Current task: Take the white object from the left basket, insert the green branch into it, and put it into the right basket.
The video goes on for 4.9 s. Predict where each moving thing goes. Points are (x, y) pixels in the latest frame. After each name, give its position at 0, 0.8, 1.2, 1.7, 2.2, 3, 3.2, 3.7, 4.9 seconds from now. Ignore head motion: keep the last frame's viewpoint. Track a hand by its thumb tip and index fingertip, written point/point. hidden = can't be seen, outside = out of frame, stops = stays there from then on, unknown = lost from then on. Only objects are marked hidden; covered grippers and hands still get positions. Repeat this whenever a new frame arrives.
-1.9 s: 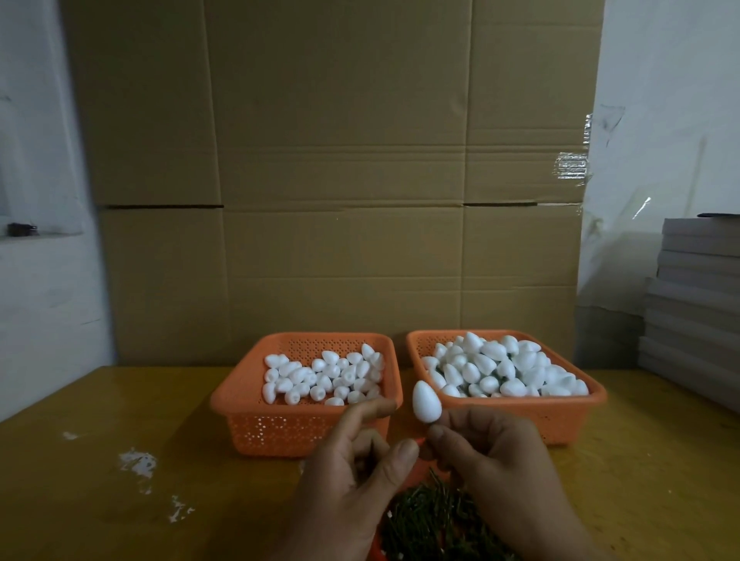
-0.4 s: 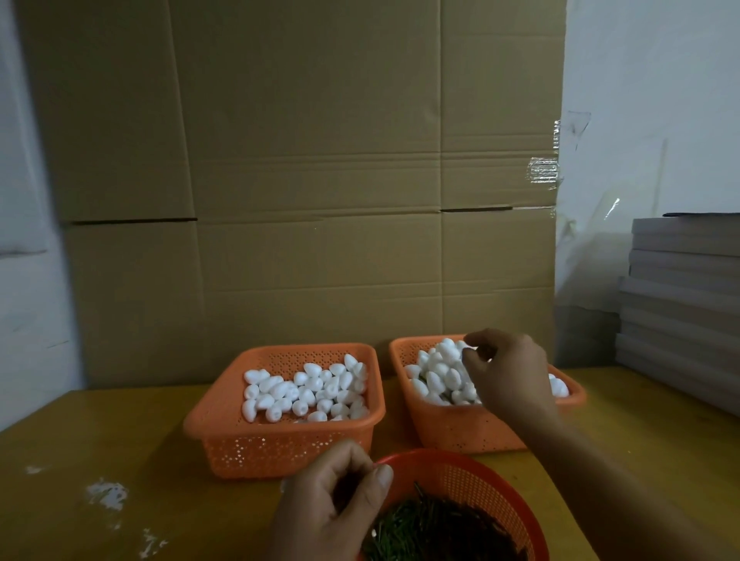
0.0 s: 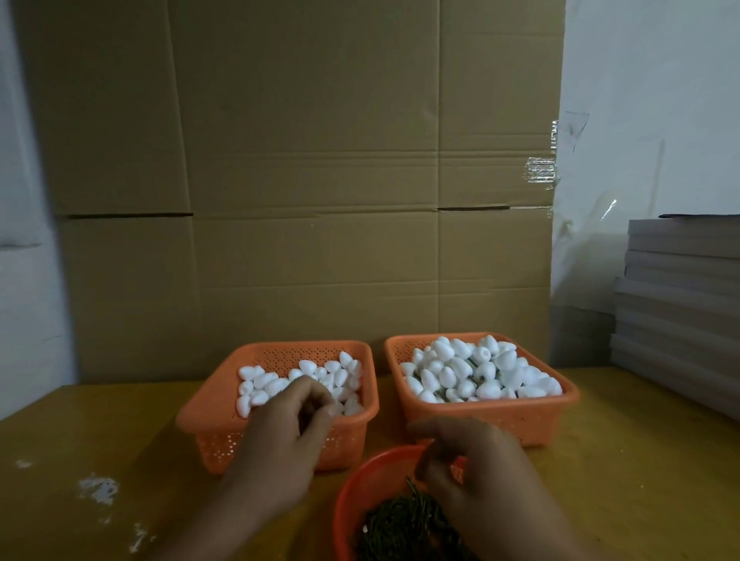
white foam bud: hidden hidden hidden hidden (344, 369) (368, 455) (375, 467) (377, 468) (355, 457)
left hand: (335, 404)/(337, 420) (327, 425)/(323, 410) (328, 424)/(335, 417) (324, 420)/(331, 411) (343, 372)/(346, 363) (378, 471)/(386, 434) (386, 501)/(393, 443) (391, 464)/(395, 450) (355, 438)/(374, 452)
right hand: (423, 459)/(398, 423) (413, 464)/(386, 447) (407, 470)/(382, 447) (406, 477)/(381, 457) (404, 479)/(375, 452) (415, 519)/(407, 500) (421, 524)/(417, 524) (386, 494)/(376, 473) (387, 482)/(376, 456)

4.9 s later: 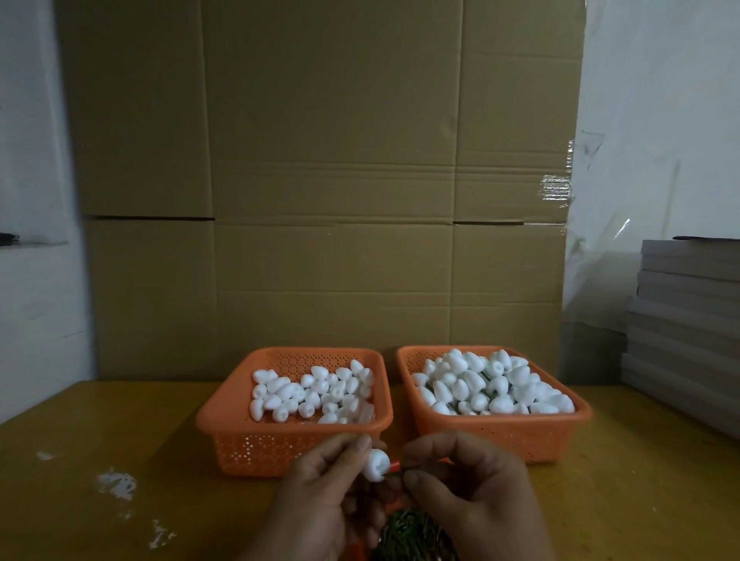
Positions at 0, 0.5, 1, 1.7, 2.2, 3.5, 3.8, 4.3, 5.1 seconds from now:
white foam bud: (376, 465) (374, 462) (381, 469) (388, 471) (380, 463) (389, 449) (390, 448) (391, 439) (394, 427)
left hand: (377, 446)/(393, 461) (374, 440)/(393, 462) (384, 452)/(399, 466) (403, 448)/(394, 458) (396, 460)/(392, 449) (400, 470)/(403, 443) (403, 469)/(404, 441) (404, 464)/(408, 431) (404, 455)/(414, 420)
right hand: (405, 491)/(397, 465) (399, 486)/(396, 462) (399, 484)/(393, 459) (392, 488)/(391, 494) (388, 490)/(385, 485) (384, 483)/(385, 491) (384, 484)/(382, 490) (389, 489)/(385, 477) (394, 478)/(385, 470)

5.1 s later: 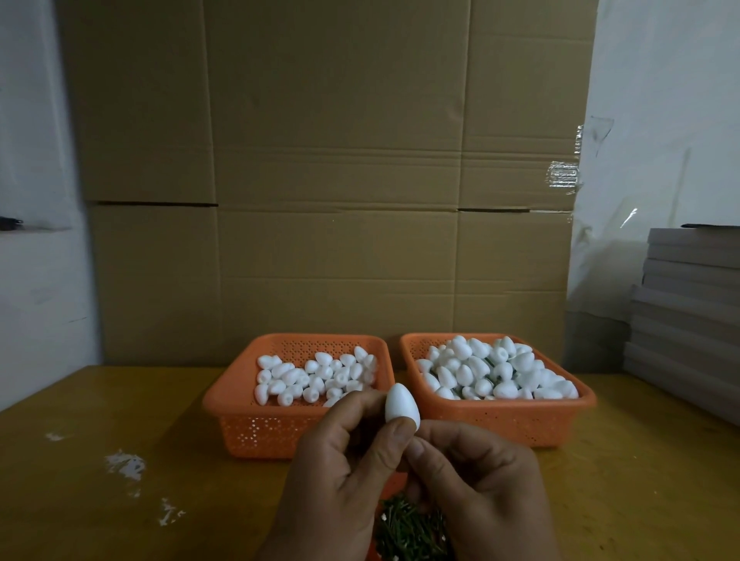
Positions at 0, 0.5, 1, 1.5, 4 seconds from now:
white foam bud: (402, 406) (409, 396) (463, 337) (475, 343) hidden
left hand: (413, 433)/(422, 400) (407, 435)/(411, 389) (418, 462)/(418, 456) (421, 472)/(422, 465) (352, 410)/(352, 402)
right hand: (402, 456)/(393, 449) (415, 440)/(405, 433) (471, 358)/(466, 364) (488, 354)/(484, 373) (440, 449)/(437, 445)

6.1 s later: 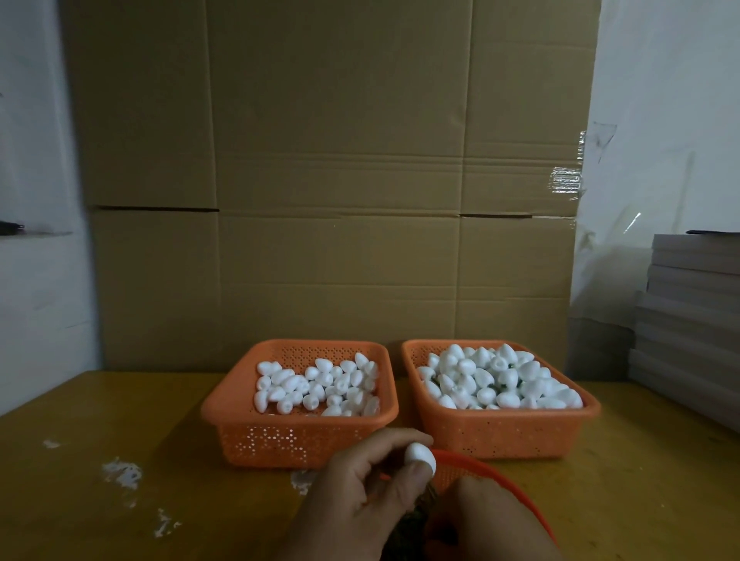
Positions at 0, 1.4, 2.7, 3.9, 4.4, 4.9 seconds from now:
white foam bud: (420, 459) (383, 443) (397, 455) (403, 432) (440, 365) (463, 351)
short green stem: hidden (406, 452) (409, 467) hidden hidden hidden
left hand: (440, 474)/(443, 442) (380, 416)/(398, 450) (414, 437)/(403, 443) (419, 450)/(418, 414) (435, 492)/(410, 506) (445, 523)/(417, 517)
right hand: (418, 519)/(415, 487) (417, 480)/(410, 456) (407, 488)/(408, 488) (402, 474)/(396, 481) (449, 387)/(443, 397) (482, 362)/(474, 382)

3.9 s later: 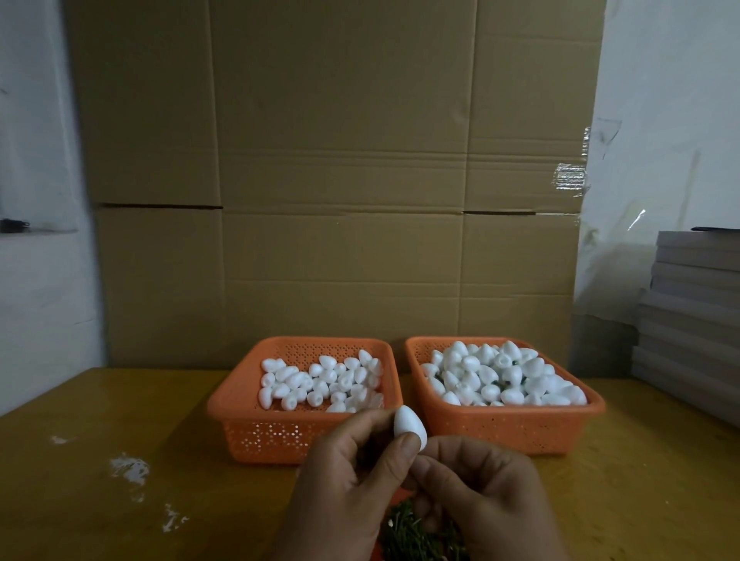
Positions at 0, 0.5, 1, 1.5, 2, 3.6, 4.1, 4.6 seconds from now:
white foam bud: (409, 428) (445, 362) (466, 349) (475, 347) hidden hidden hidden hidden
left hand: (427, 445)/(425, 410) (442, 487)/(416, 501) (452, 518)/(423, 512) (452, 515)/(423, 512) (451, 507)/(420, 518) (334, 407)/(318, 403) unknown
right hand: (409, 469)/(403, 476) (453, 384)/(448, 394) (486, 359)/(478, 379) (489, 355)/(487, 375) (499, 350)/(496, 357) (435, 474)/(420, 454) (435, 480)/(418, 455) (434, 479)/(417, 443)

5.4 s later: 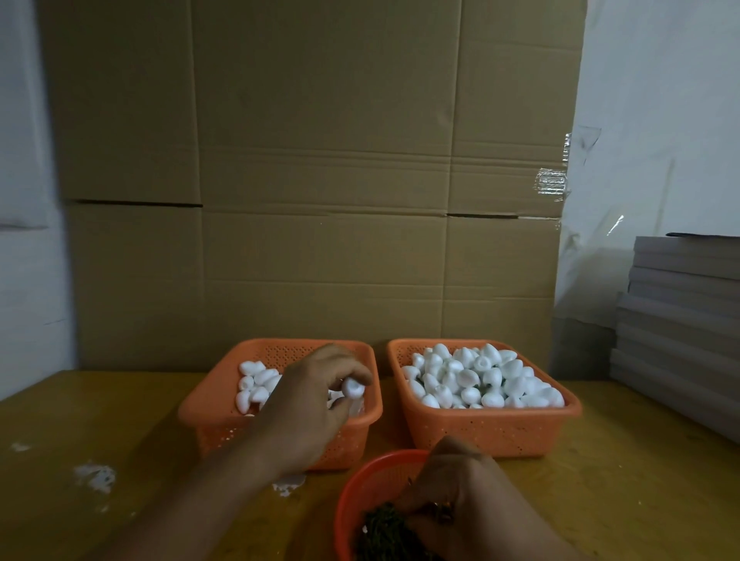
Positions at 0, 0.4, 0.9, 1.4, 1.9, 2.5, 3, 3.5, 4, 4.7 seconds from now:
white foam bud: (353, 387) (382, 460) (386, 468) (389, 476) (369, 454) (362, 452) (355, 445) (361, 449) stops
left hand: (352, 393)/(376, 384) (383, 462)/(416, 456) unknown
right hand: (404, 520)/(375, 498) (390, 525)/(360, 495) unknown

